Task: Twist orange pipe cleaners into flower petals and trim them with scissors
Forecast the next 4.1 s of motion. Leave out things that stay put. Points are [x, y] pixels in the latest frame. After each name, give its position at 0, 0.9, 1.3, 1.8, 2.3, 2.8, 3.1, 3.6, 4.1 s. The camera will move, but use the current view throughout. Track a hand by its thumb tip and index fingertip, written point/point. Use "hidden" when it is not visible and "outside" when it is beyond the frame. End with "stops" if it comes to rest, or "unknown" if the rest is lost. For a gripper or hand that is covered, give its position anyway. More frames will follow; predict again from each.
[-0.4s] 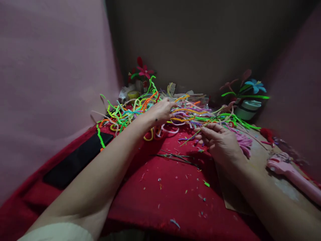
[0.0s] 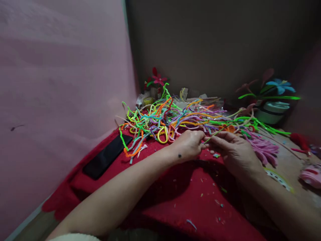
tangle of multicolored pipe cleaners: [176, 118] [176, 118] [176, 118] [176, 118] [176, 118] [181, 116] [183, 116] [178, 106] [178, 102]
light green stem stick: [212, 137] [179, 110] [175, 110] hidden hidden hidden hidden [157, 104] [159, 104]
red-handled scissors: hidden hidden hidden hidden hidden [170, 127] [168, 124] [162, 119] [164, 118]
yellow-handled scissors: [163, 135] [163, 135] [163, 135] hidden hidden hidden hidden hidden [162, 123]
right hand: [211, 136]/[213, 136] [209, 144]/[207, 136] [207, 152]/[205, 141] [202, 149]/[194, 148] [220, 133]/[218, 135] unknown

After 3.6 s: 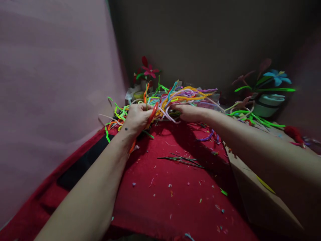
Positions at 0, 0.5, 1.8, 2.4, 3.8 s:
red-handled scissors: [152, 116] [155, 115] [154, 116] [156, 116] [161, 119]
left hand: [161, 112]/[159, 113] [164, 113]/[161, 113] [159, 114]/[158, 114] [158, 116]/[158, 114] [158, 120]/[160, 122]
right hand: [181, 117]/[168, 110] [179, 111]/[168, 107] [177, 142]/[171, 143] [184, 113]/[185, 113] [185, 111]/[185, 111]

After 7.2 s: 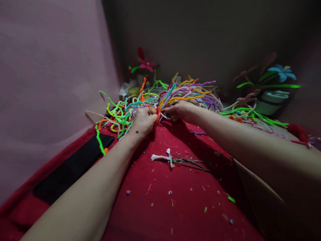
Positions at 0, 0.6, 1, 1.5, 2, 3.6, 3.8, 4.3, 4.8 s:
tangle of multicolored pipe cleaners: [173, 96] [169, 76] [169, 76] [167, 90] [173, 95] [172, 88] [173, 87] [175, 92] [175, 102]
light green stem stick: hidden [141, 94] [139, 93] [140, 94] [138, 93] [129, 87] [129, 86] [148, 99] hidden
red-handled scissors: hidden [153, 111] [150, 110] [150, 111] [149, 110] [143, 106] [144, 105] [156, 114] [165, 131]
right hand: [167, 108]/[166, 113] [167, 86]/[161, 90] [166, 87]/[161, 91] [173, 93]/[168, 101] [205, 116]/[202, 116] [165, 112]/[159, 112] [167, 108]/[162, 109] [187, 111]/[187, 112] [228, 153]/[230, 162]

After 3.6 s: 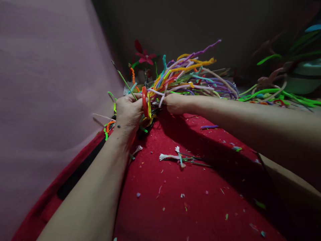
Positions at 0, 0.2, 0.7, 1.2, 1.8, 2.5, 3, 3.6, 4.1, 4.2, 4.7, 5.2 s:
tangle of multicolored pipe cleaners: [176, 78] [176, 76] [181, 81] [181, 93] stops
bunch of thin dark wire stems: [193, 160] [193, 160] [193, 160] [193, 160] [193, 160] [193, 160] [197, 156] [220, 171] stops
light green stem stick: [126, 84] [126, 83] [148, 94] hidden hidden [175, 103] [174, 102] [169, 94] [139, 78] [141, 77] [179, 99] [219, 122]
small white stamen bundle: [180, 157] [180, 157] [180, 157] [180, 157] [180, 157] [180, 157] [180, 157] [180, 157] [179, 150] [179, 144] [234, 123] [255, 112]
red-handled scissors: [145, 102] [145, 101] [160, 109] [173, 128] [168, 136] stops
yellow-handled scissors: [149, 109] [149, 108] hidden hidden [162, 130] hidden hidden [162, 129] stops
left hand: [150, 97]/[149, 98] [150, 98]/[148, 98] [161, 106]/[161, 107] [169, 127]/[167, 129] [170, 114]/[171, 117] [183, 117]/[183, 119] [180, 117]/[176, 125] [176, 107]/[174, 118] [139, 84]/[148, 87] [140, 85]/[146, 85] [212, 121]/[218, 124] [218, 131]/[223, 128]
right hand: [170, 106]/[164, 107] [171, 102]/[167, 103] [194, 102]/[195, 104] [251, 149]/[255, 159] [223, 152]/[220, 158] [208, 155]/[200, 158] [213, 159]/[205, 159] [207, 150]/[202, 154] [186, 145]/[190, 152] [185, 141]/[191, 150] [221, 130]/[221, 124] [238, 113]/[240, 112]

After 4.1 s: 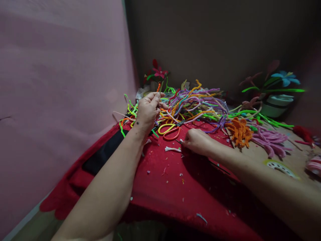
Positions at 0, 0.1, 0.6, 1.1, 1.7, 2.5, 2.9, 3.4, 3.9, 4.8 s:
light green stem stick: [161, 90] [163, 90] [186, 107] [211, 125] [211, 126] [209, 126] [199, 134] [198, 154] hidden hidden
small white stamen bundle: [182, 142] [182, 137] [216, 124] [225, 119] [229, 118] [228, 119] [231, 119] [231, 121] [232, 122] [244, 116]
single dark wire stem: hidden hidden hidden hidden hidden hidden hidden hidden [211, 159] [223, 140]
left hand: [161, 94]/[166, 97] [161, 95]/[165, 95] [205, 123]/[209, 125] [208, 130]/[212, 130] [204, 132]/[210, 129] [204, 131]/[207, 132] [198, 137]/[197, 140] [203, 149]/[202, 150] [200, 148]/[197, 152] [219, 143]/[218, 147]
right hand: [185, 142]/[188, 147] [185, 139]/[189, 144] [211, 130]/[211, 127] [221, 121]/[223, 121] [224, 119]/[225, 119] [225, 119]/[227, 118] [228, 120]/[231, 119] [228, 120]/[230, 119] [227, 120]/[229, 119] [235, 117]/[239, 118]

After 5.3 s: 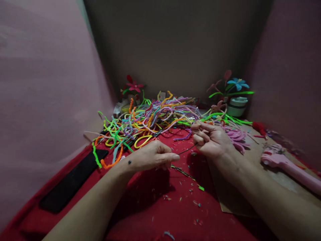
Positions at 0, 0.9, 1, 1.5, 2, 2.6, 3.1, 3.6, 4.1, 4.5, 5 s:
small white stamen bundle: [197, 125] [193, 129] [194, 129] [195, 130] [192, 132] [190, 130] [193, 127] [189, 131] [192, 127] [190, 129] [189, 128]
single dark wire stem: [187, 150] [192, 154] hidden hidden hidden [187, 150] [191, 150] [187, 144] [184, 138] stops
left hand: [180, 156]/[170, 168] [192, 157]/[192, 164] [191, 156]/[191, 165] [189, 156]/[194, 163] [192, 156]/[197, 163] [190, 152]/[192, 160] [193, 150]/[189, 161] [195, 155]/[194, 163] [182, 144]/[184, 150] [184, 146]/[184, 152] [183, 146]/[182, 152]
right hand: [198, 124]/[203, 125] [194, 127]/[205, 135] [194, 128]/[206, 135] [195, 126]/[206, 135] [194, 126]/[205, 138] [192, 126]/[203, 134] [195, 124]/[206, 132] [191, 127]/[200, 134] [195, 123]/[198, 124] [192, 126]/[195, 127] [191, 126]/[195, 126]

